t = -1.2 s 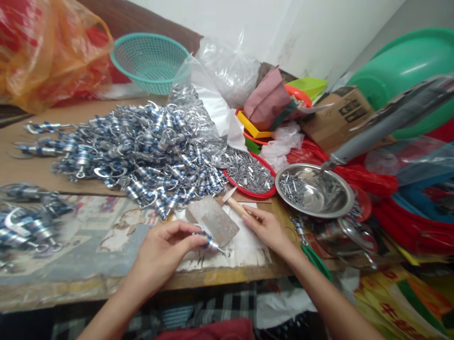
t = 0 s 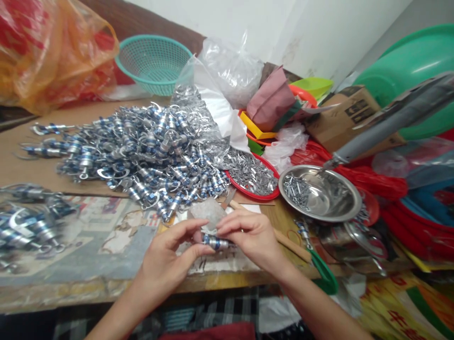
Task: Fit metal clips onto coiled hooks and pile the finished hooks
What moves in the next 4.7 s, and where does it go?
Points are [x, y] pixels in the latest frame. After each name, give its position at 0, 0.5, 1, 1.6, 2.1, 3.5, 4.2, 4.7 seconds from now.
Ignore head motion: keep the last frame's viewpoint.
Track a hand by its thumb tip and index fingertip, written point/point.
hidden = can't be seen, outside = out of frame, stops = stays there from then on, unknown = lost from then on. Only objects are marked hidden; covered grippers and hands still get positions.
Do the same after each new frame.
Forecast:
left hand: [209, 243]/[209, 224] [210, 245]/[216, 243] [209, 239]/[210, 245] [215, 249]/[207, 215] [211, 246]/[200, 210] stops
right hand: [223, 227]/[217, 233] [224, 247]/[217, 245] [225, 251]/[210, 251] [257, 185]/[253, 184] [261, 187]/[253, 184] [251, 189]/[246, 186] [217, 229]/[211, 232] [201, 231]/[203, 234]

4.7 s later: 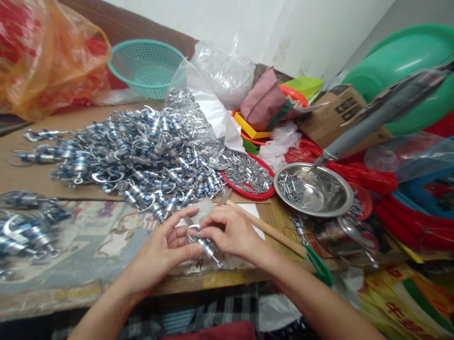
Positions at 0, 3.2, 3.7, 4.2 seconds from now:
bunch of coiled hooks: [27, 230] outside hidden hidden
right hand: [196, 231]/[198, 234] outside unknown

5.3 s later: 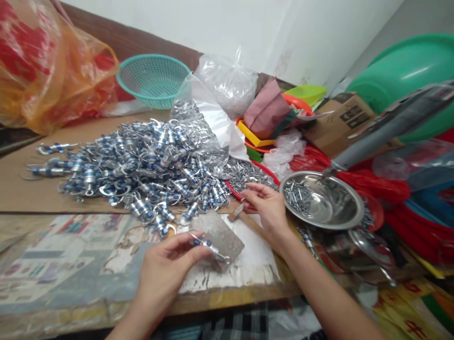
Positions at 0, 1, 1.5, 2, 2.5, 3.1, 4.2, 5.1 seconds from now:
silver and blue coiled hook: [206, 246] [210, 251] [206, 255] [209, 257] [207, 250] [209, 259] [205, 249] [208, 257]
left hand: [208, 245]/[203, 236] [204, 247]/[208, 248] [198, 245]/[202, 252] [203, 248]/[207, 255] [210, 249]/[198, 218] [210, 254]/[201, 218] [207, 252]/[197, 218] [208, 250]/[197, 217]
right hand: [240, 191]/[241, 186] [211, 253]/[219, 232] [226, 262]/[209, 253] [230, 266]/[211, 260] [216, 254]/[211, 249] [255, 188]/[249, 185] [208, 265]/[208, 264] [259, 236]/[258, 230]

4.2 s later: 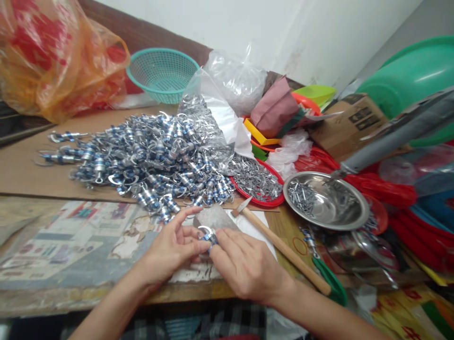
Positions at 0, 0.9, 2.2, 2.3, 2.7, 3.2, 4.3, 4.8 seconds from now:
wooden-handled hammer: [278, 243] [267, 231] [275, 242] stops
silver and blue coiled hook: [210, 239] [211, 248] [217, 245] [217, 244] [216, 242] [215, 243] [210, 238] [212, 248]
left hand: [212, 242]/[202, 210] [213, 240]/[202, 209] [212, 242]/[214, 245] [212, 242]/[214, 243] [212, 242]/[212, 230] [209, 243]/[216, 238] [215, 238]/[203, 210] [215, 241]/[202, 209]
right hand: [213, 254]/[213, 253] [262, 232]/[261, 226] [255, 186]/[257, 182] [255, 185]/[257, 180] [253, 192]/[250, 185] [220, 239]/[222, 223] [230, 223]/[226, 221] [256, 188]/[256, 184]

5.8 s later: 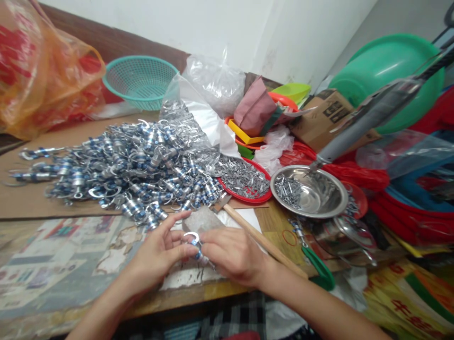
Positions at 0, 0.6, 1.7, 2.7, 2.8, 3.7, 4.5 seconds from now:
wooden-handled hammer: [260, 238] [250, 228] [248, 235] [257, 236] stops
silver and blue coiled hook: [198, 248] [202, 251] [203, 254] [211, 246] [211, 245] [210, 246] [207, 254]
left hand: [198, 245]/[191, 214] [199, 245]/[190, 215] [198, 246]/[194, 222] [202, 243]/[203, 227] [203, 242]/[202, 224] [203, 241]/[202, 245] [206, 250]/[195, 216]
right hand: [205, 251]/[197, 255] [237, 226]/[228, 216] [244, 240]/[232, 222] [234, 197]/[234, 187] [217, 219]/[218, 207] [216, 253]/[200, 250] [238, 184]/[239, 179]

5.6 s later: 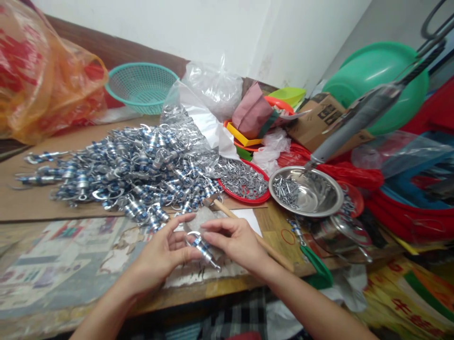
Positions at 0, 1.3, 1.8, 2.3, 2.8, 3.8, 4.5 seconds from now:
wooden-handled hammer: [255, 236] [256, 235] [261, 227] [259, 231] stops
silver and blue coiled hook: [203, 249] [202, 248] [165, 246] outside outside hidden hidden
left hand: [203, 249]/[194, 217] [204, 251]/[194, 218] [159, 247]/[152, 217] unknown
right hand: [200, 238]/[194, 230] [268, 257]/[255, 231] [262, 239]/[256, 223] [249, 196]/[244, 190] [242, 186]/[241, 187] [208, 235]/[210, 220] [206, 252]/[211, 233]

